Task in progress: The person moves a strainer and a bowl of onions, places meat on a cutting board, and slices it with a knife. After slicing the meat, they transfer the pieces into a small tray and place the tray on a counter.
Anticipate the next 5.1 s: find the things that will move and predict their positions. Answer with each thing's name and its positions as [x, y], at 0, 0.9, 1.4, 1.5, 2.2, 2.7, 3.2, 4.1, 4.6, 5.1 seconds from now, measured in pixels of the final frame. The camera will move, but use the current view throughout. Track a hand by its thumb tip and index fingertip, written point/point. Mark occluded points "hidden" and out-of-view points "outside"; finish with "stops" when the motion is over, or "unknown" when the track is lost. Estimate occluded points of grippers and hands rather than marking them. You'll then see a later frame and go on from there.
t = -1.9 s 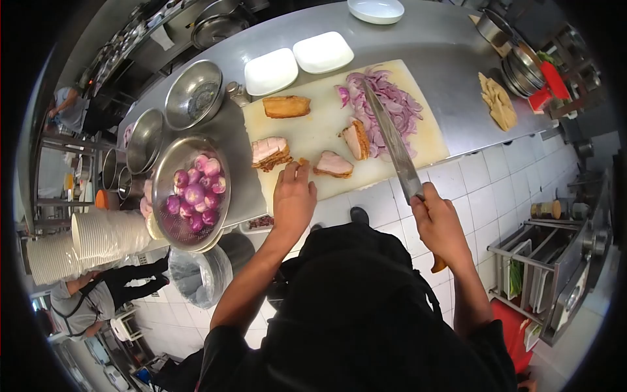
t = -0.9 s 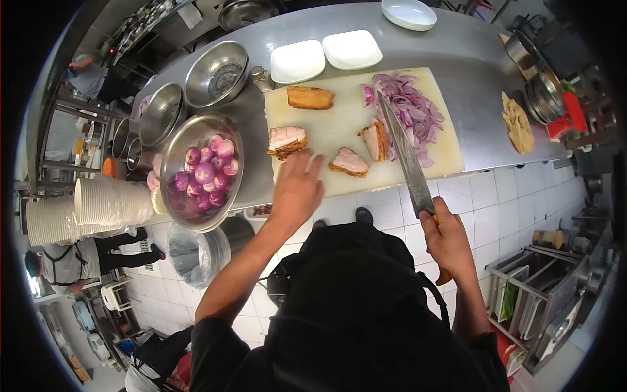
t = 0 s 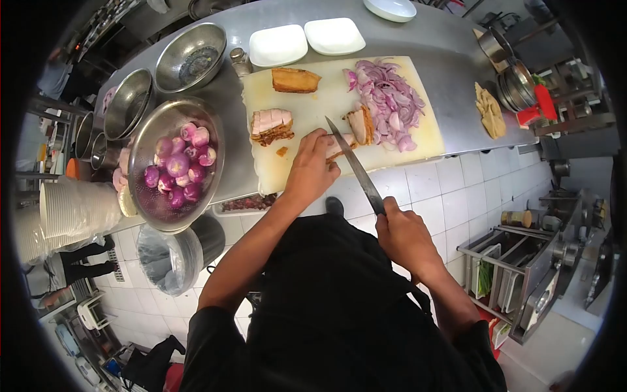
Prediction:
large knife with orange handle: [366, 186] [356, 166] [392, 175] [398, 179] [396, 184] [405, 190] [402, 187] [351, 135] [346, 133] [358, 138]
pale slab of cooked pork: [339, 146] [338, 135] [336, 133] [338, 132] [333, 132] [344, 128] [346, 132] [337, 135] stops
left hand: [333, 164]/[330, 141] [328, 162]/[328, 137] [324, 150]/[321, 132] [330, 153]/[328, 135] [320, 155]/[319, 141] [340, 146]/[338, 114] [346, 144]/[346, 115] [334, 149]/[334, 125] [334, 151]/[335, 127] [322, 155]/[323, 129]
right hand: [383, 218]/[387, 210] [368, 192]/[373, 186] [408, 216]/[412, 210] [412, 219]/[416, 213] [413, 223]/[417, 218] [421, 227]/[423, 223] [415, 223]/[418, 217] [358, 158]/[363, 155] [350, 156]/[356, 152] [361, 163]/[366, 158]

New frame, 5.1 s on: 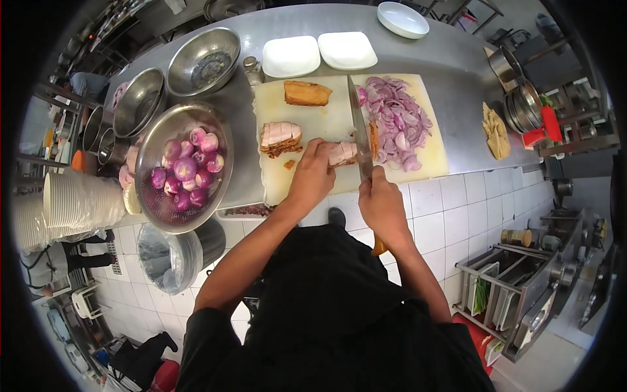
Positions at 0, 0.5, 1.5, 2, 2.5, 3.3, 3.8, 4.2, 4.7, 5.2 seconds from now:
large knife with orange handle: [364, 157] [345, 160] [336, 162] [371, 163] [421, 171] [415, 204] [377, 229] [363, 229] [368, 239] [366, 236]
small brown strip of pork: hidden hidden hidden hidden hidden [354, 168] [316, 181] stops
left hand: [328, 171]/[332, 145] [326, 169]/[327, 153] [323, 167]/[325, 157] [324, 170]/[328, 157] [345, 162]/[347, 151] [344, 174]/[345, 170] [310, 186]/[305, 183] [298, 188]/[293, 181] [413, 197]/[415, 178] [404, 192]/[405, 173]
right hand: [366, 182]/[372, 177] [343, 184]/[351, 182] [329, 180]/[339, 180] [371, 181]/[373, 180] [419, 194]/[419, 199] [438, 237]/[441, 234] [401, 258]/[406, 254] [388, 259]/[392, 257] [381, 264]/[388, 262] [383, 263]/[390, 260]

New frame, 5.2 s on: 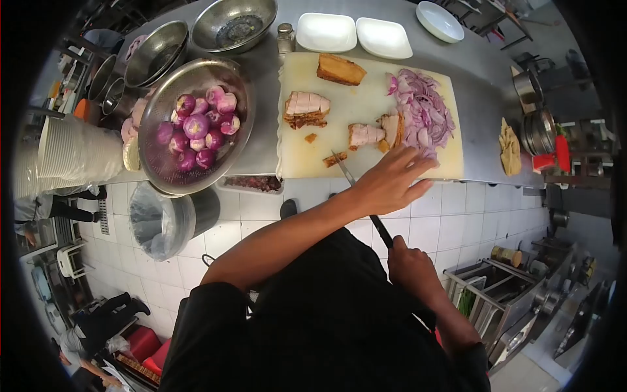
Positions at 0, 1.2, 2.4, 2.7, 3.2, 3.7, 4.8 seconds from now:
large knife with orange handle: [378, 225] [438, 204] [449, 201] [444, 207] [441, 205] [455, 207] [373, 229]
pork piece with crispy brown skin: [392, 130] [392, 130] [394, 131] [388, 136] [382, 130] [411, 120] [322, 157]
left hand: [429, 185]/[432, 167] [376, 156]/[379, 151] [412, 127]/[400, 108] [412, 129]/[396, 107] [401, 120]/[390, 105] [426, 109]/[422, 95] [316, 176]/[312, 160]
right hand: [391, 255]/[398, 253] [442, 242]/[445, 243] [449, 241]/[448, 241] [446, 245]/[446, 247] [443, 244]/[443, 246] [451, 240]/[450, 242] [388, 270]/[394, 264]

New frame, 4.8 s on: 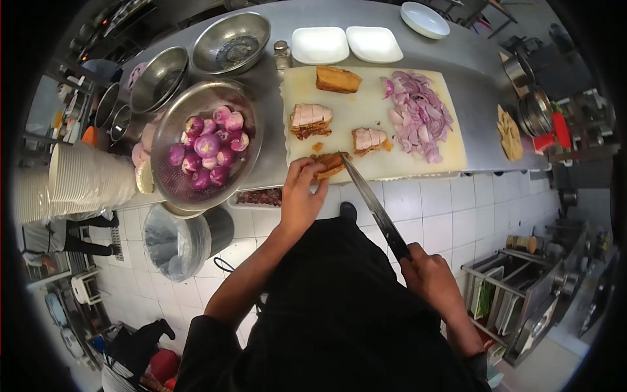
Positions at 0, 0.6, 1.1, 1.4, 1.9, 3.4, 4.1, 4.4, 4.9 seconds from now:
large knife with orange handle: [386, 225] [372, 234] [367, 230] [362, 220] [360, 221] [360, 231] [349, 210] [350, 213] [395, 234]
pork piece with crispy brown skin: [330, 164] [332, 163] [334, 163] [336, 163] [339, 163] [346, 159] [346, 158] [347, 158] [354, 160]
left hand: [326, 182]/[321, 167] [325, 178]/[324, 163] [326, 175]/[327, 162] [326, 176]/[328, 165] [329, 175]/[332, 163] [327, 172]/[330, 162] [329, 168]/[332, 159] [328, 170]/[332, 160] [351, 173]/[355, 150]
right hand: [404, 263]/[410, 256] [388, 273]/[396, 268] [381, 272]/[390, 268] [377, 262]/[385, 257] [371, 263]/[381, 261] [366, 270]/[375, 268] [353, 246]/[361, 245] [356, 249]/[364, 245] [403, 271]/[408, 268]

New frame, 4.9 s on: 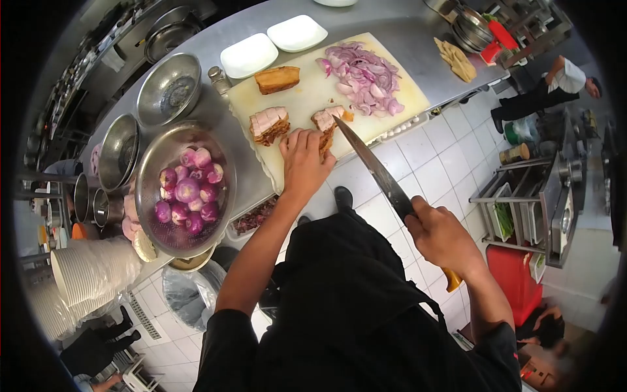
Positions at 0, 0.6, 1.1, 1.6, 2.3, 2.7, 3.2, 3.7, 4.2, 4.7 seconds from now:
large knife with orange handle: [390, 189] [381, 186] [366, 172] [342, 167] [448, 105] [410, 63] [396, 51] stops
left hand: [326, 155]/[320, 133] [325, 157]/[321, 142] [321, 156]/[321, 144] [322, 154]/[319, 143] [298, 152]/[294, 150] [360, 84]/[352, 64] [481, 65]/[482, 64] [469, 71]/[468, 71] [409, 142]/[398, 118] [316, 161]/[295, 136]
right hand: [413, 219]/[417, 214] [408, 209]/[410, 204] [388, 193]/[394, 190] [358, 188]/[363, 184] [449, 105]/[454, 100] [418, 73]/[419, 69] [489, 154]/[489, 152] [474, 210]/[473, 208] [429, 110]/[425, 98] [331, 149]/[313, 132]

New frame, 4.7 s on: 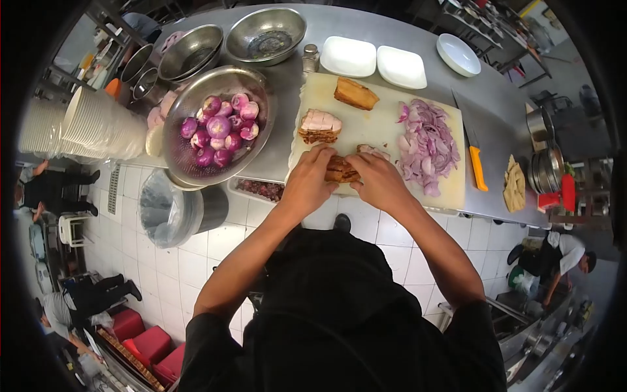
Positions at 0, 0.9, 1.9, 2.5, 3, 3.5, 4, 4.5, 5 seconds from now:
pork piece with crispy brown skin: [341, 170] [376, 142] [373, 154] stops
left hand: [334, 185]/[333, 152] [373, 155]/[375, 121] [368, 171]/[371, 141] [366, 175]/[374, 142] [364, 173]/[372, 139] stops
right hand: [354, 185]/[350, 161] [393, 158]/[388, 133] [395, 178]/[398, 173] [399, 179]/[395, 176] [390, 172]/[390, 170] [394, 169]/[395, 166] [392, 167]/[392, 146] [390, 173]/[390, 145] [383, 172]/[379, 143]

